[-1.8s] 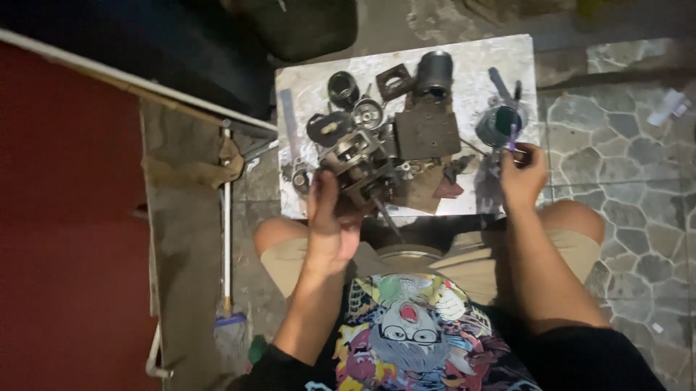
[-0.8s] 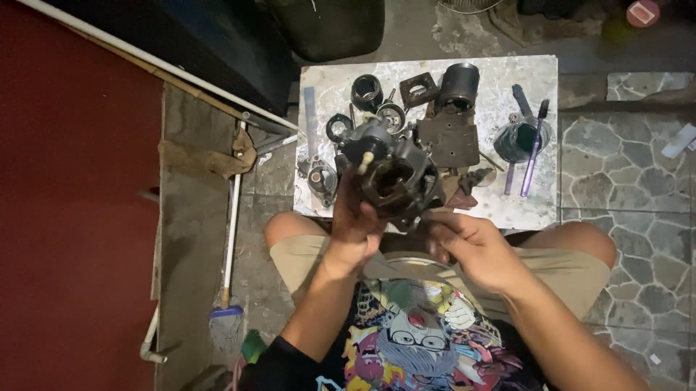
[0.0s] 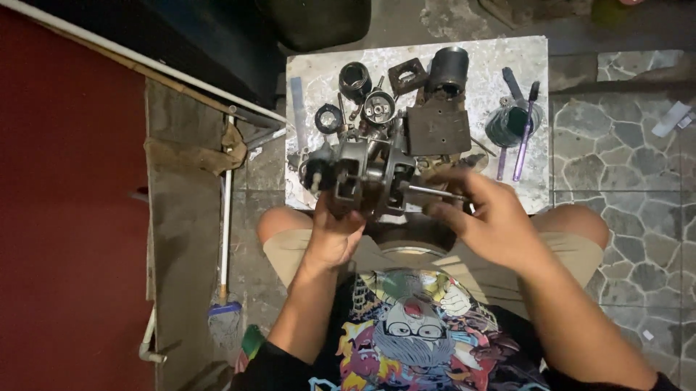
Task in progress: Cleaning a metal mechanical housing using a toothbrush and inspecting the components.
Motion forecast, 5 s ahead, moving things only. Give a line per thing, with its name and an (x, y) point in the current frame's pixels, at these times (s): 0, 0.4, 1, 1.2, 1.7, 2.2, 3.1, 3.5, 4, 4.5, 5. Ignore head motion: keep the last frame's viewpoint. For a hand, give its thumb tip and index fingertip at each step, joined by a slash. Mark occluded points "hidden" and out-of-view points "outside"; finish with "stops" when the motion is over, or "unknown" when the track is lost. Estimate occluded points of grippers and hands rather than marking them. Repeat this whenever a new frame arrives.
metal motor housing with shaft: (370, 178) (377, 177) (348, 212) (345, 208) (373, 188) (384, 184) (369, 178) (354, 176) (374, 167) (393, 188) (404, 189)
dark scrap of sandpaper: (468, 163) (468, 163) (468, 163) (468, 163) (468, 163) (468, 163) (467, 170) (469, 170) (509, 163) (519, 153) (524, 151)
left hand: (368, 206)/(355, 163) (354, 210)/(358, 165) (292, 215)/(326, 209) (314, 216)/(331, 196) (403, 235)/(335, 160) (396, 200)/(375, 157) (345, 174)/(365, 164) (331, 181)/(338, 154) (370, 187)/(355, 153) (358, 194)/(387, 169) (374, 197)/(383, 139)
right hand: (429, 202)/(433, 184) (439, 201)/(439, 194) (417, 217)/(400, 203) (409, 189)/(398, 184) (379, 201)/(386, 165) (397, 204)/(402, 151) (464, 197)/(462, 184) (461, 182)/(468, 182) (493, 149)/(505, 150) (523, 148)/(539, 136) (517, 179)/(527, 137)

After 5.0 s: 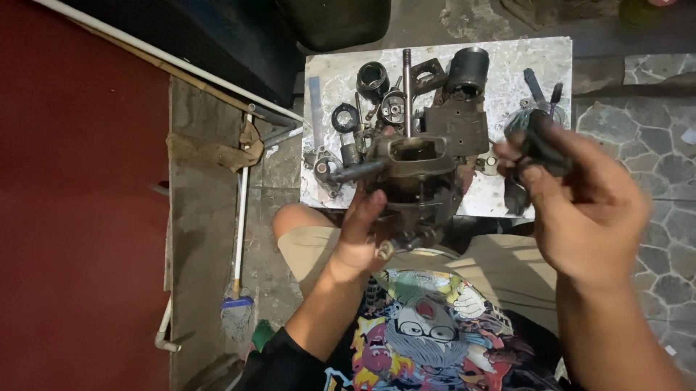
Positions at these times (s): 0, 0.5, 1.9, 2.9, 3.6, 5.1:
metal motor housing with shaft: (415, 187) (422, 191) (411, 194) (408, 182) (424, 164) (441, 158)
dark scrap of sandpaper: (538, 150) (464, 197) (447, 193) (454, 181) (469, 158) (487, 159)
left hand: (385, 195)/(395, 137) (396, 198)/(404, 156) (380, 180)/(422, 161) (375, 171)/(422, 153) (373, 163)/(413, 146) (434, 175)/(423, 159)
right hand: (531, 179)/(543, 136) (484, 216)/(473, 191) (471, 211)/(459, 196) (464, 198)/(468, 196) (485, 174)/(480, 162) (495, 171)/(494, 159)

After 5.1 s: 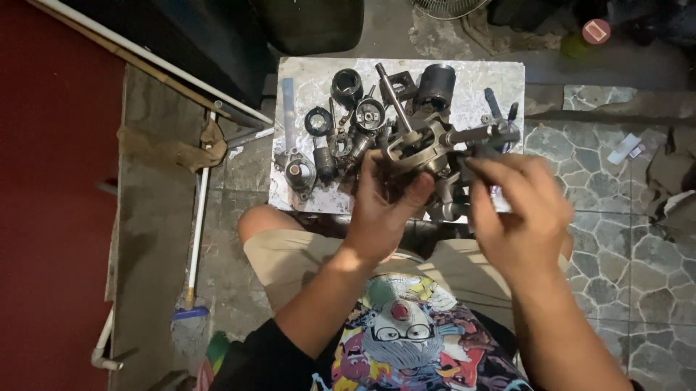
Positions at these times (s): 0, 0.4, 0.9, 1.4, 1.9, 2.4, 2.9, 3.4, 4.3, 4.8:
metal motor housing with shaft: (426, 163) (422, 161) (424, 166) (421, 177) (411, 169) (420, 177) (421, 178) (422, 182) (423, 203) (410, 209)
dark scrap of sandpaper: (470, 165) (451, 185) (450, 186) (457, 187) (437, 178) (412, 192) (417, 190) (423, 200) (454, 187) (452, 198)
left hand: (421, 178)/(407, 163) (422, 176)/(402, 160) (431, 186)/(410, 158) (427, 196)/(403, 169) (434, 206)/(398, 177) (436, 216)/(407, 176) (439, 220)/(407, 177) (440, 221)/(404, 168) (413, 196)/(405, 162) (391, 182)/(400, 162)
right hand: (475, 177)/(474, 166) (462, 184)/(456, 178) (466, 193)/(460, 183) (469, 203)/(469, 195) (449, 195)/(443, 182) (435, 199)/(436, 191) (435, 206)/(438, 199) (439, 207)/(446, 202) (462, 204)/(455, 191) (470, 208)/(462, 203)

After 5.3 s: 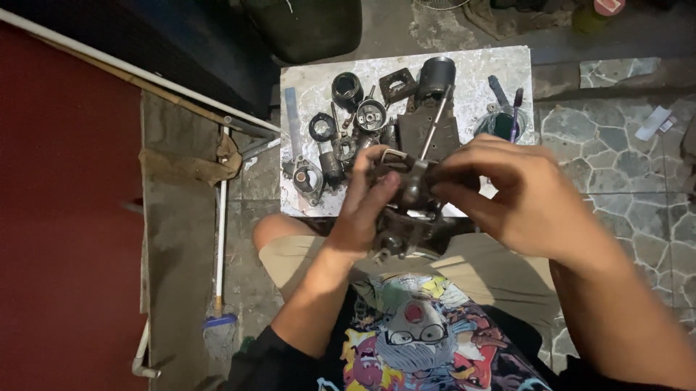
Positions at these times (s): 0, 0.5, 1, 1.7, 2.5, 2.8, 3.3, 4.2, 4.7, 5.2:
metal motor housing with shaft: (406, 204) (388, 202) (399, 200) (409, 201) (410, 197) (415, 176) (411, 178) (358, 193) (381, 177) (405, 153)
purple toothbrush: (514, 122) (514, 122) (514, 122) (514, 122) (514, 122) (514, 122) (514, 122) (514, 122) (515, 143) (635, 118)
dark scrap of sandpaper: (432, 182) (461, 162) (452, 191) (432, 184) (464, 182) (491, 135) (467, 167) (473, 166) (440, 164) hidden
left hand: (391, 183)/(395, 160) (352, 166)/(392, 174) (378, 161)/(408, 175) (393, 183)/(411, 175) (397, 180)/(420, 170) (393, 163)/(415, 151) (375, 161)/(423, 146) (320, 188)/(358, 163) (355, 164)/(375, 148) (381, 160)/(384, 142)
right hand: (442, 196)/(433, 184) (488, 173)/(486, 159) (449, 199)/(451, 186) (462, 190)/(442, 188) (470, 183)/(446, 179) (493, 144)/(502, 123) (467, 159)/(463, 155) (459, 179)/(459, 169) (511, 150)/(524, 144) (677, 157)/(675, 179)

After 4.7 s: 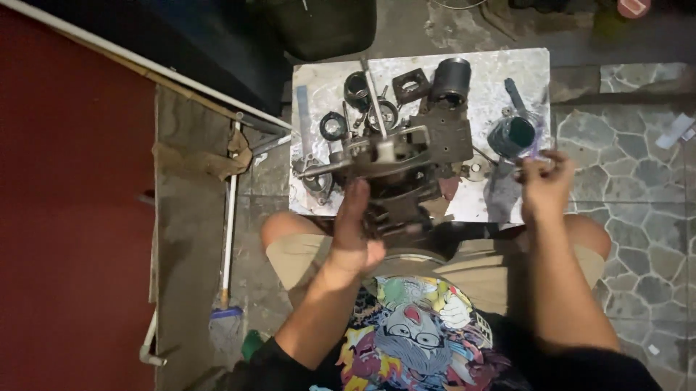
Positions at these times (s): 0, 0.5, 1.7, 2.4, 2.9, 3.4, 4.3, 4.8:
metal motor housing with shaft: (394, 182) (419, 160) (429, 167) (427, 162) (422, 161) (424, 165) (418, 173) (440, 180)
purple toothbrush: (533, 152) (660, 134) (486, 257) (452, 242) (531, 244) hidden (538, 220) (523, 229)
left hand: (368, 169)/(388, 152) (395, 166)/(399, 148) (433, 194)/(395, 128) (431, 179)/(390, 125) (417, 176)/(391, 137) (415, 174)/(390, 141) (389, 173)/(393, 150) (422, 185)/(414, 159)
right hand: (528, 158)/(542, 152) outside (528, 220)/(514, 211) (508, 196)/(497, 203) (557, 228)/(538, 212) (480, 244)/(487, 217) (581, 224)/(580, 206) (545, 207)/(541, 199)

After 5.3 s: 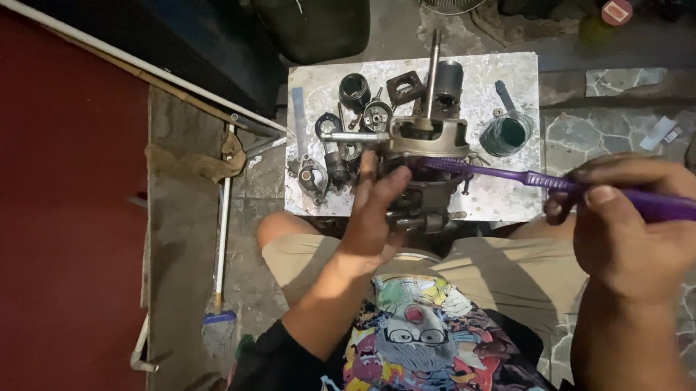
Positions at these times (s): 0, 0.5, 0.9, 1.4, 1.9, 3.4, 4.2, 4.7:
metal motor housing with shaft: (424, 172) (432, 172) (421, 167) (426, 169) (425, 173) (399, 176) (408, 182) (414, 181)
purple toothbrush: (555, 185) (540, 191) (560, 185) (519, 194) (555, 204) (539, 205) (533, 203) (506, 204)
left hand: (405, 174)/(401, 146) (408, 174)/(408, 144) (390, 166)/(392, 136) (402, 174)/(404, 148) (406, 185)/(398, 159) (371, 172)/(395, 150) (387, 182)/(382, 171) (388, 182)/(390, 166)
right hand: (581, 191)/(578, 182) (553, 191)/(550, 186) (586, 188)/(590, 181) (539, 196)/(539, 191) (564, 206)/(565, 199) (562, 217)/(573, 201) (529, 206)/(534, 199) (508, 210)/(511, 205)

